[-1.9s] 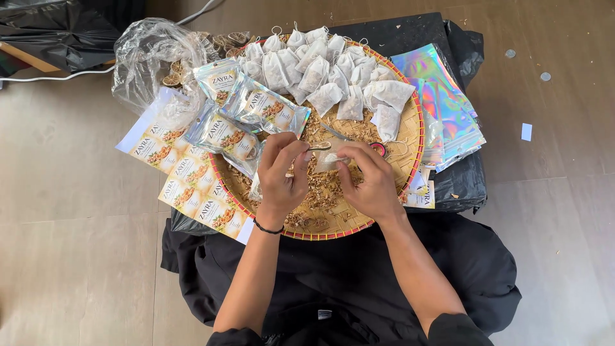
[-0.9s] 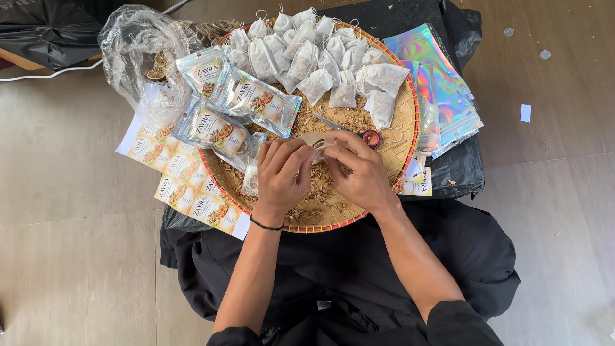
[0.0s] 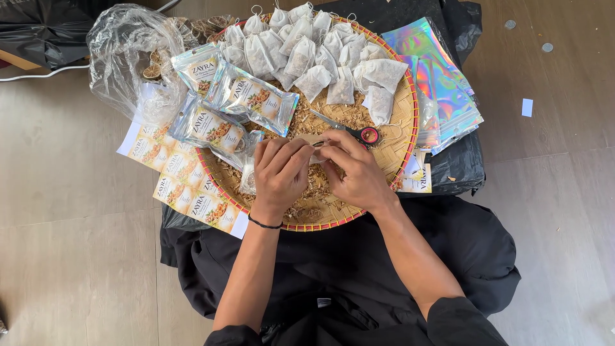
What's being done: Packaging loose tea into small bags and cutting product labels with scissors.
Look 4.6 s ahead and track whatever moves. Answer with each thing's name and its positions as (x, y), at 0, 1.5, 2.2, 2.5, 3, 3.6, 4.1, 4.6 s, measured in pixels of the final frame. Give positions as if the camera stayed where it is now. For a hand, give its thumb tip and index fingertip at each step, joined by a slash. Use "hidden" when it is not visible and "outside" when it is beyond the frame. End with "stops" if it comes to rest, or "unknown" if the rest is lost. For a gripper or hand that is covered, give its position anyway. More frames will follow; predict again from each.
left hand: (309, 143)/(314, 149) (311, 162)/(314, 146) (311, 147)/(306, 151) (309, 148)/(305, 154) (312, 150)/(309, 153) (307, 156)/(294, 130) (304, 156)/(293, 138) (302, 158)/(291, 136)
right hand: (324, 156)/(318, 158) (322, 156)/(318, 150) (321, 160)/(317, 162) (321, 160)/(317, 162) (322, 159)/(321, 163) (321, 152)/(323, 147) (324, 150)/(314, 134) (327, 151)/(322, 133)

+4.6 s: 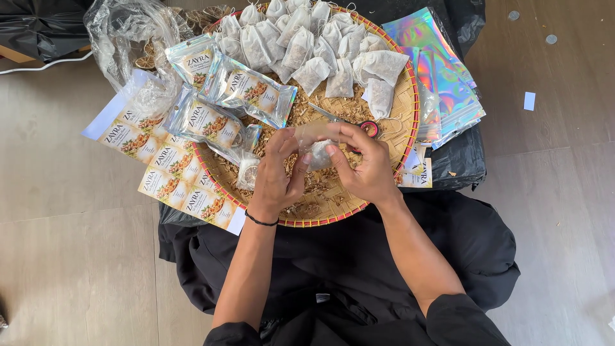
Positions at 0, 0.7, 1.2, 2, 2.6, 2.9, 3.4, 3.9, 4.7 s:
clear plastic sachet with a tea bag: (320, 150) (319, 157) (323, 163) (323, 164) (319, 164) (318, 160) (320, 155) (317, 153) (316, 150)
left hand: (302, 153)/(291, 131) (305, 152)/(316, 140) (302, 152)/(315, 144) (297, 154)/(314, 153) (291, 154)/(309, 153) (289, 151)/(306, 148) (298, 149)/(307, 145) (297, 148)/(300, 134) (292, 147)/(292, 136)
right hand: (327, 146)/(323, 128) (328, 149)/(323, 139) (329, 152)/(328, 147) (336, 147)/(328, 152) (334, 152)/(322, 161) (336, 166)/(320, 156) (326, 153)/(324, 129) (328, 151)/(322, 143) (325, 153)/(322, 147)

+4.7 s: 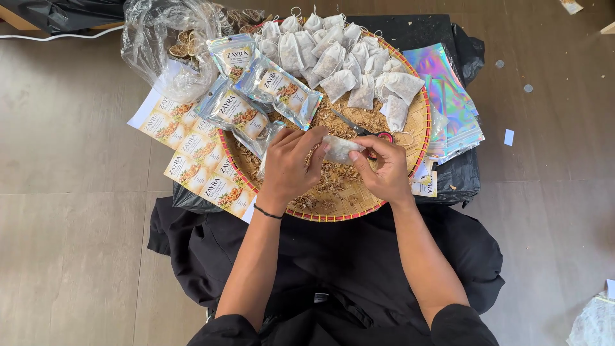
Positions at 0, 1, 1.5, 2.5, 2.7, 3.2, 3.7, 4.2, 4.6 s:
clear plastic sachet with a tea bag: (339, 150) (302, 153) (288, 158) (281, 159) stops
small clear plastic sachet: hidden hidden hidden (455, 118) (458, 119) (466, 124) (468, 125) (468, 123) (490, 110)
left hand: (326, 142)/(328, 131) (279, 165)/(253, 140) (266, 155)/(247, 138) (369, 221)/(359, 181) (373, 226)/(362, 177) (378, 225)/(372, 178) (378, 220)/(374, 179) (379, 219)/(377, 179) (352, 198)/(365, 185)
right hand: (351, 152)/(348, 147) (300, 166)/(297, 163) (279, 179)/(282, 165) (408, 120)/(400, 113) (462, 102)/(461, 97) (466, 115)/(471, 101) (466, 122)/(467, 110) (476, 122)/(475, 115) (514, 113)/(519, 109)

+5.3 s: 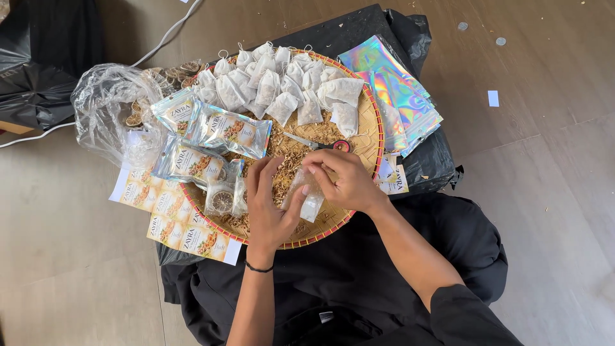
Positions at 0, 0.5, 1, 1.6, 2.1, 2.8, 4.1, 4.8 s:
small clear plastic sachet: (307, 193) (295, 178) (293, 177) (289, 178) (284, 177) (290, 179) (287, 190) (290, 190)
left hand: (307, 183)/(286, 158) (283, 180)/(286, 180) (286, 182)/(288, 182) (286, 185)/(287, 181) (283, 187)/(287, 184) (281, 190)/(290, 168) (281, 204)/(288, 184) (288, 210)/(291, 173)
right hand: (312, 164)/(301, 165) (310, 152)/(313, 139) (309, 157)/(305, 164) (297, 176)/(283, 170) (296, 177)/(284, 170) (296, 178)/(290, 184) (292, 193)/(288, 199) (299, 199)/(300, 206)

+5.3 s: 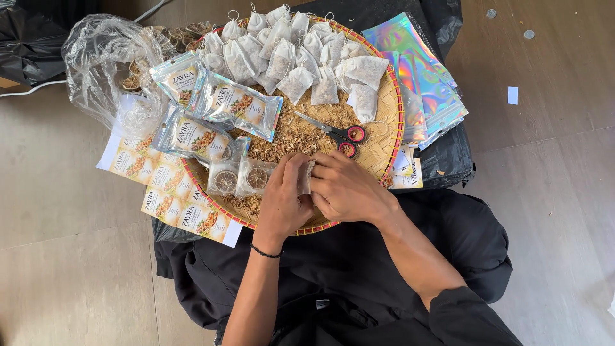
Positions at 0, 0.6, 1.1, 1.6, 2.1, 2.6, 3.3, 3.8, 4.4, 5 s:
white drawstring tea bag: (363, 102) (363, 102) (362, 99) (373, 113) (329, 145) (329, 150) (329, 156) (307, 171) (297, 177) (299, 175)
left hand: (300, 191)/(311, 158) (301, 187)/(306, 161) (303, 185)/(307, 161) (303, 182)/(305, 160) (302, 184)/(301, 157) (306, 182)/(303, 154) (302, 180)/(296, 150) (308, 181)/(301, 156) stops
right hand: (313, 185)/(314, 190) (350, 131)/(336, 129) (362, 116)/(364, 93) (367, 109)/(360, 104) (345, 136)/(331, 139) (337, 150)/(330, 147) (336, 157)/(340, 143) (320, 167)/(318, 165) (307, 173)/(306, 171) (320, 170)/(314, 158)

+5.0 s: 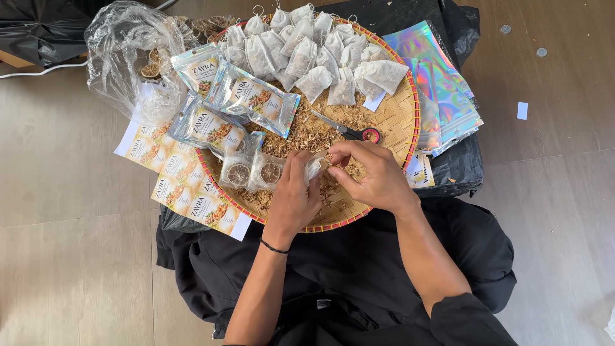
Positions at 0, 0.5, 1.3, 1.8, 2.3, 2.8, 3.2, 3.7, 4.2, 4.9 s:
small clear plastic sachet: (315, 168) (317, 168) (314, 168) (319, 167) (317, 171) (314, 170) (315, 168) (316, 159) (331, 160) (338, 158)
white drawstring tea bag: (313, 169) (315, 169) (312, 170) (316, 170) (316, 174) (312, 174) (314, 173) (318, 165) (336, 160) (342, 157)
left hand: (316, 174)/(315, 154) (317, 174)/(317, 154) (318, 171)/(314, 153) (320, 174)/(316, 154) (320, 175)/(317, 153) (322, 175)/(318, 152) (324, 172)/(315, 149) (330, 173)/(305, 149) (165, 113)/(147, 103) (176, 70)/(181, 69)
right hand: (332, 167)/(327, 155) (330, 165)/(327, 163) (357, 144)/(342, 136) (339, 158)/(330, 162) (330, 163)/(314, 165) (327, 181)/(308, 173) (327, 174)/(308, 167) (335, 172)/(320, 158) (342, 168)/(340, 151) (349, 163)/(348, 147)

